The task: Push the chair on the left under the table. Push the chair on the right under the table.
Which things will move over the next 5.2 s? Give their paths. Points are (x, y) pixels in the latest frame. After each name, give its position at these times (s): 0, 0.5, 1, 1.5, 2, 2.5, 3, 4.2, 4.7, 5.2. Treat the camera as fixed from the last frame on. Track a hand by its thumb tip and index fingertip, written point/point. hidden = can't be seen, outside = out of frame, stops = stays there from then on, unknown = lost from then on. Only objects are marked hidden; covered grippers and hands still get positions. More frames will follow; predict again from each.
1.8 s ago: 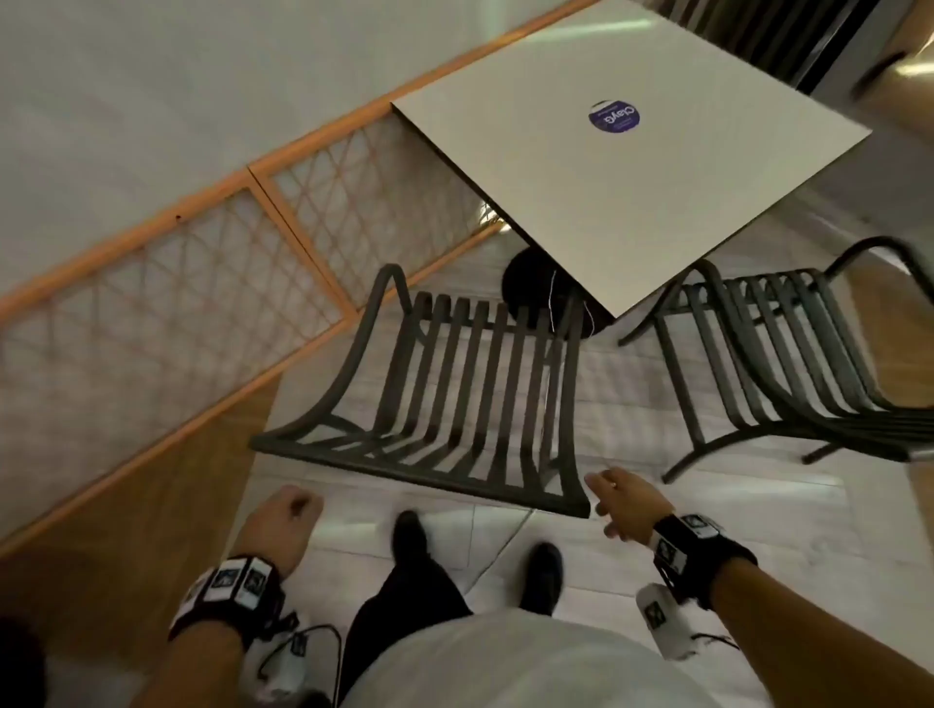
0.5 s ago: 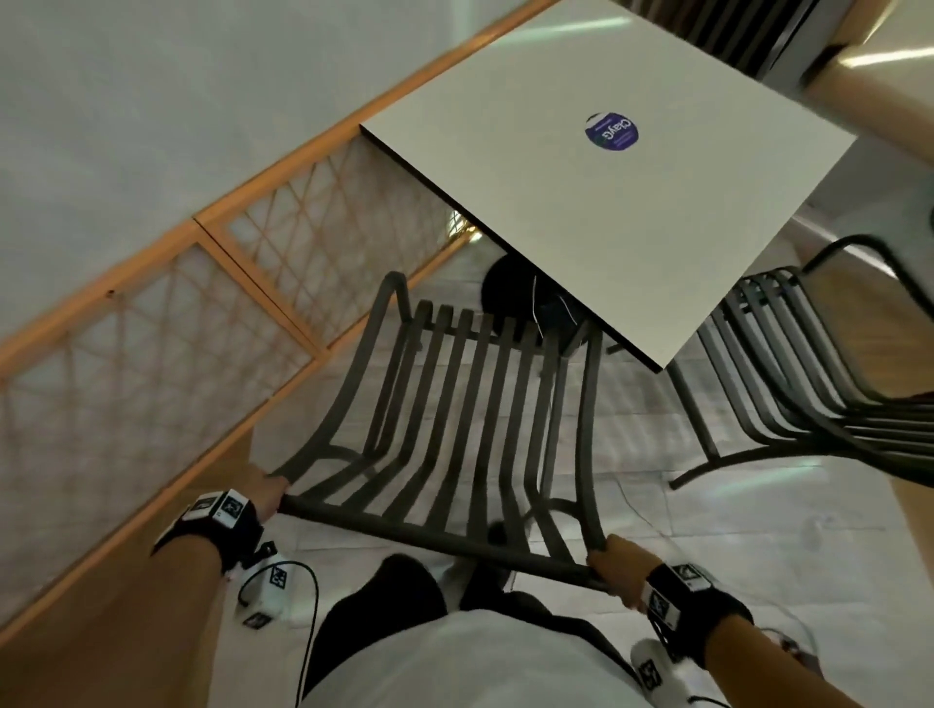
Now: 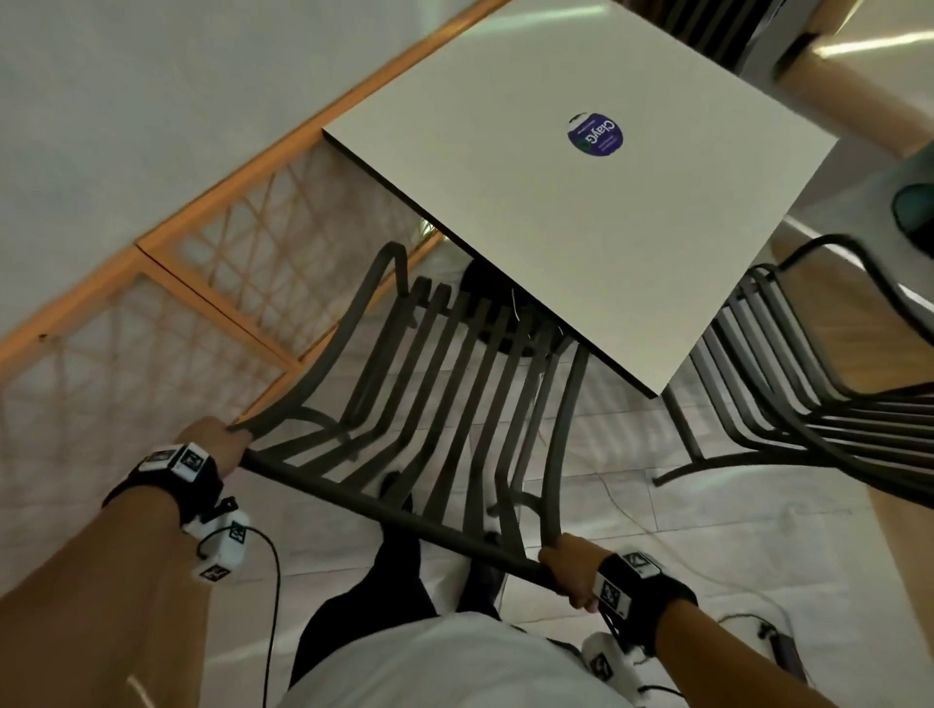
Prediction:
dark slatted metal armchair: (430, 435) (419, 365) (416, 352) (417, 363) stops
dark slatted metal armchair: (806, 397) (806, 397) (806, 397) (806, 397) (806, 397) (806, 397) (827, 402) (800, 419) (787, 402) (774, 384)
left hand: (245, 436)/(235, 458) (269, 293)/(246, 302) (286, 265)/(255, 251) (327, 412)/(316, 426) (486, 574)/(470, 580) (656, 559)/(636, 556) (804, 460)/(784, 457) outside/(905, 520) unknown
right hand: (549, 553)/(558, 569) (491, 486)/(487, 475) (461, 428)/(461, 443) (536, 475)/(543, 471) (796, 604)/(779, 583) outside outside outside unknown

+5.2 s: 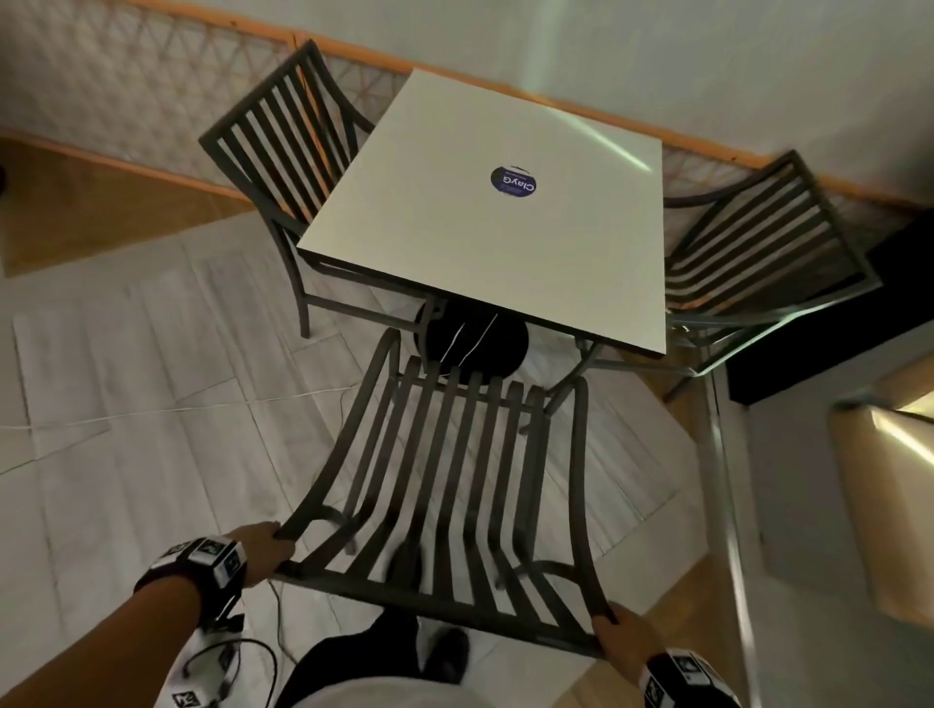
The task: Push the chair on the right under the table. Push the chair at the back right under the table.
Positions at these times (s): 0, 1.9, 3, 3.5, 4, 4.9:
dark slatted metal armchair: (452, 504) (750, 283) stops

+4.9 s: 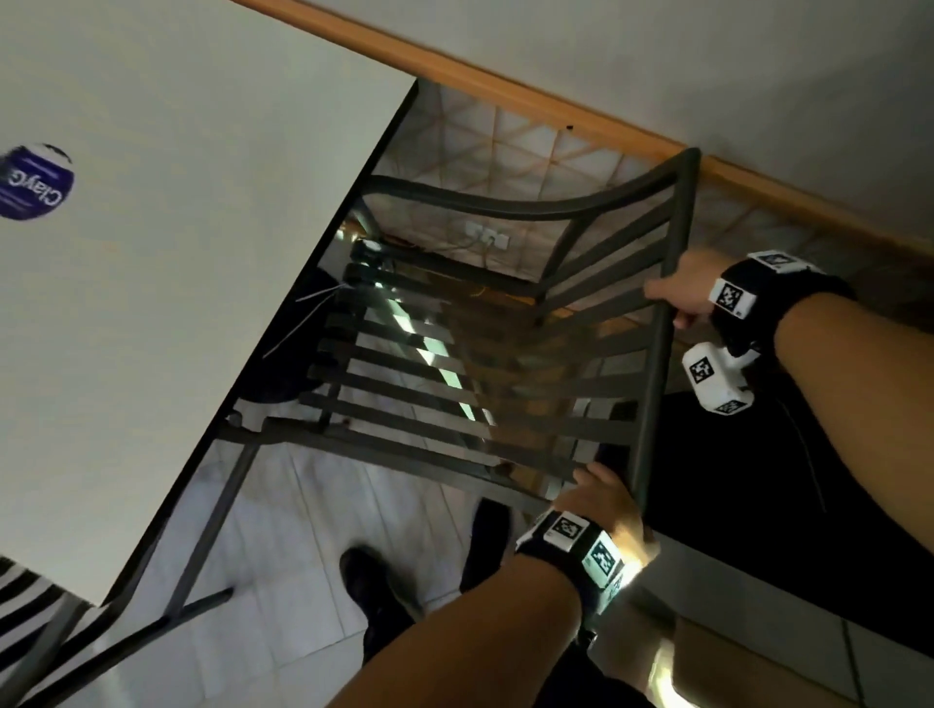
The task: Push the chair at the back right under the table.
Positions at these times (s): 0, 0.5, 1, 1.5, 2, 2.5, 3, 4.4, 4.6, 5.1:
dark slatted metal armchair: (518, 358) (490, 363) (452, 360) (412, 343) (403, 363) (403, 363) (415, 356) (452, 368) stops
left hand: (652, 537)/(589, 459) (558, 563)/(524, 478) (498, 523)/(477, 486) (442, 514)/(429, 470) (331, 542)/(326, 521) (312, 540)/(295, 544) (394, 476)/(376, 506) (453, 553)/(441, 568) (438, 559)/(430, 571) (440, 552)/(432, 567)
right hand: (648, 287)/(668, 311) (607, 323)/(622, 349) (536, 302)/(552, 312) (476, 280)/(494, 289) (513, 366)/(528, 373) (549, 228)/(561, 231) (507, 189)/(516, 165) (571, 219)/(600, 218) stops

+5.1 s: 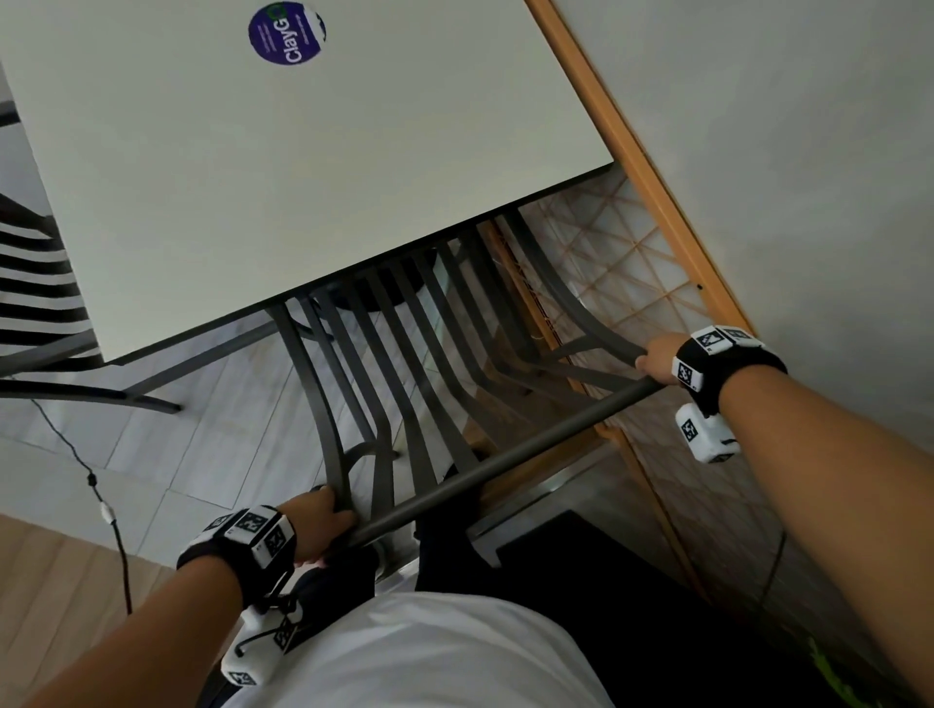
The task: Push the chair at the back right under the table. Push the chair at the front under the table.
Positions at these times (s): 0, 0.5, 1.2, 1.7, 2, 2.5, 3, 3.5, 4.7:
dark slatted metal armchair: (41, 299) (41, 299) (41, 299) (41, 299) (41, 299) (41, 299) (41, 261) (11, 259) outside
dark slatted metal armchair: (460, 394) (450, 395) (348, 398) stops
left hand: (350, 516)/(337, 522) (317, 484)/(307, 471) outside outside outside outside outside outside outside
right hand: (637, 358)/(658, 376) (668, 349)/(667, 383) (417, 604)/(415, 636) (115, 514)/(96, 531) (41, 376)/(62, 384) outside outside outside outside

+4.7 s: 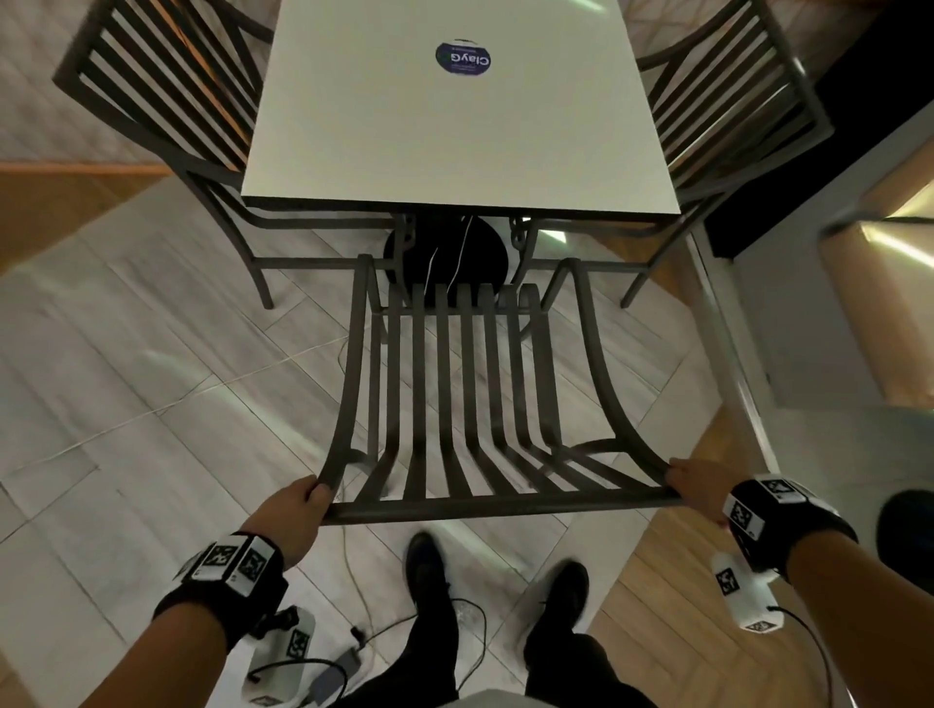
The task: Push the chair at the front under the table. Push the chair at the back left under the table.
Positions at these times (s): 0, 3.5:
dark slatted metal armchair: (470, 423) (258, 196)

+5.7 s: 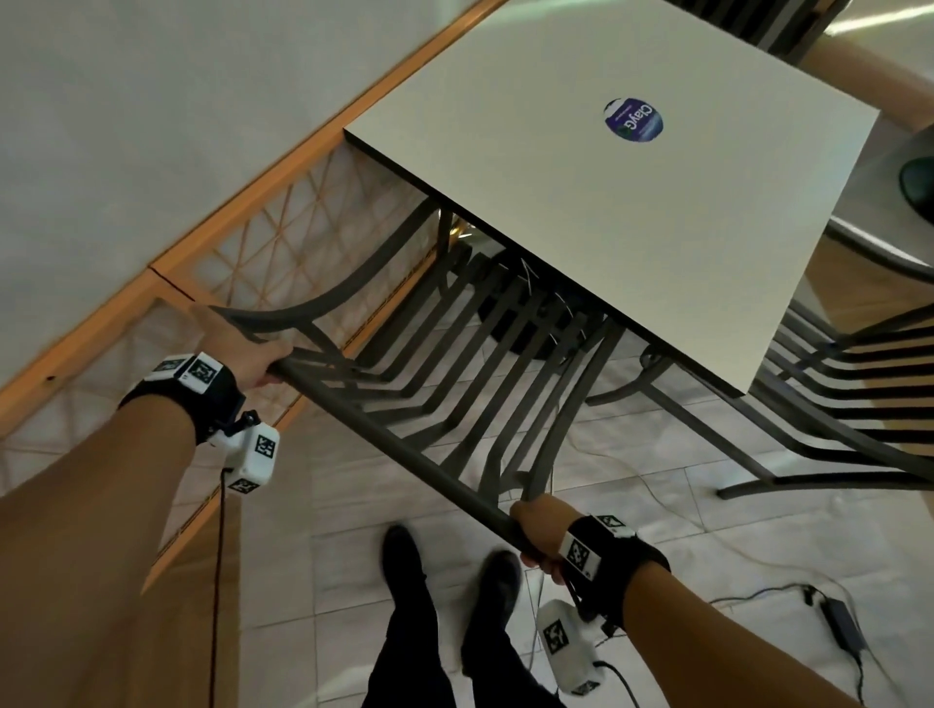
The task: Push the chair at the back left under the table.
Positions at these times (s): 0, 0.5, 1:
dark slatted metal armchair: (435, 377) (421, 377) (413, 375)
right hand: (518, 506)/(524, 523) (507, 513)/(512, 528) (497, 504)/(501, 530)

